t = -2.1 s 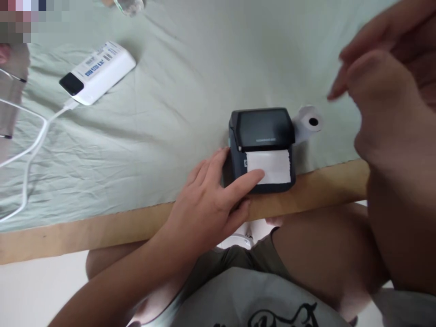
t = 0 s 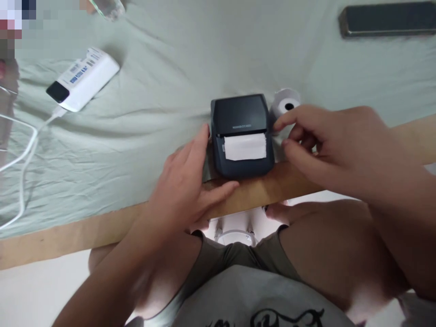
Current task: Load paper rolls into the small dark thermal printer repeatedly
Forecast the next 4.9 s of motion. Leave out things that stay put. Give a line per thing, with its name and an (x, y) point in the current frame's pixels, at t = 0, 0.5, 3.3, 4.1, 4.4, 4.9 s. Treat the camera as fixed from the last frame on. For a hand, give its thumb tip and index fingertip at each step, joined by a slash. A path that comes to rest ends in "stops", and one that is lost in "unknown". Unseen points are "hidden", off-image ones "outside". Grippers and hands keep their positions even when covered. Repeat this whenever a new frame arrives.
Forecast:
small dark thermal printer: (242, 136) (239, 146) (238, 141) stops
paper roll with narrow core: (285, 106) (285, 106) (285, 106) (280, 126) (289, 130) (284, 135)
left hand: (230, 181)/(214, 128) (232, 186)/(216, 146) (246, 200)/(244, 149) (250, 202)/(246, 147) (253, 203)/(243, 146) (250, 201)/(244, 148)
right hand: (279, 141)/(267, 138) (274, 159)/(286, 164) (274, 123)/(273, 104) (272, 139)/(254, 117) (277, 151)/(265, 109) (276, 150)/(262, 130)

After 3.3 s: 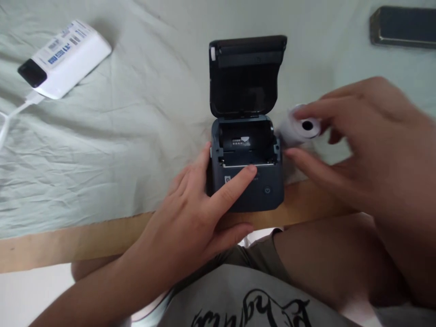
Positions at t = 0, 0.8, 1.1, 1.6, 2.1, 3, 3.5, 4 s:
paper roll with narrow core: (301, 128) (296, 145) (306, 150) (299, 154) (298, 145) (303, 132) (240, 122) (245, 128)
left hand: (248, 222)/(254, 169) (254, 226)/(257, 168) (258, 229)/(254, 166) (253, 225)/(254, 168) (253, 222)/(251, 168) (255, 225)/(243, 162) (250, 223)/(245, 164) (249, 223)/(243, 164)
right hand: (292, 143)/(292, 120) (285, 159)/(269, 133) (288, 171)/(283, 125) (288, 171)/(275, 148) (282, 161)/(270, 137) (310, 149)/(295, 122) (246, 125)/(242, 126) (253, 117)/(236, 125)

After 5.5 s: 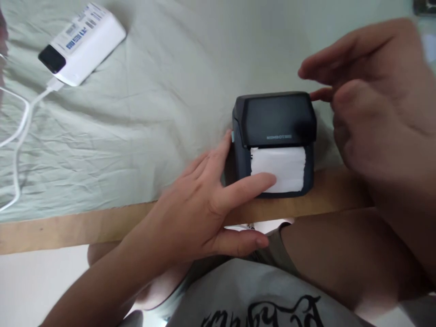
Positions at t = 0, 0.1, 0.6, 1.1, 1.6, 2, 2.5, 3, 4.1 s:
left hand: (274, 247)/(275, 181) (274, 249)/(275, 178) (262, 222)/(256, 122) (260, 199)/(243, 127) (267, 203)/(240, 130) (263, 193)/(247, 131) (224, 164)/(218, 121) (250, 202)/(237, 146) (271, 199)/(242, 120)

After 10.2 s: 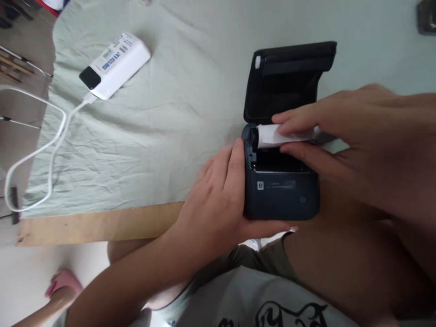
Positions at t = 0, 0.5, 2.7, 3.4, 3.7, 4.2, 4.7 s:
paper roll with wide black core: (286, 135) (276, 161) hidden hidden hidden hidden (278, 173)
left hand: (303, 229)/(252, 136) (292, 224)/(255, 138) (281, 221)/(269, 149) (291, 230)/(266, 135) (291, 229)/(262, 146) (281, 220)/(252, 148) (284, 216)/(251, 143)
right hand: (287, 136)/(278, 139) (291, 168)/(292, 181) (330, 173)/(316, 163) (302, 174)/(313, 174) (301, 176)/(310, 171) (317, 169)/(324, 170) (335, 129)/(341, 132)

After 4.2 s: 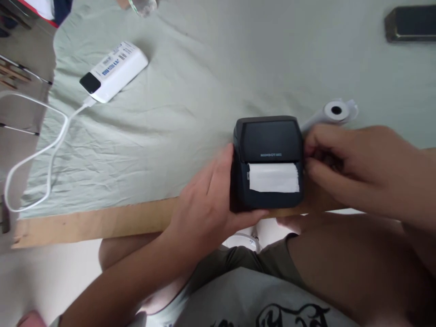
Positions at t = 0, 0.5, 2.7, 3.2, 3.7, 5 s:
paper roll with narrow core: (328, 116) (328, 116) (328, 116) (328, 116) (281, 129) hidden
left hand: (271, 211)/(242, 145) (275, 208)/(241, 141) (266, 202)/(243, 139) (266, 203)/(241, 141) (270, 206)/(243, 140) (258, 201)/(265, 180)
right hand: (301, 162)/(309, 164) (312, 125)/(319, 128) (345, 98)/(341, 71) (303, 130)/(304, 91) (281, 137)/(266, 119) (317, 107)/(302, 93)

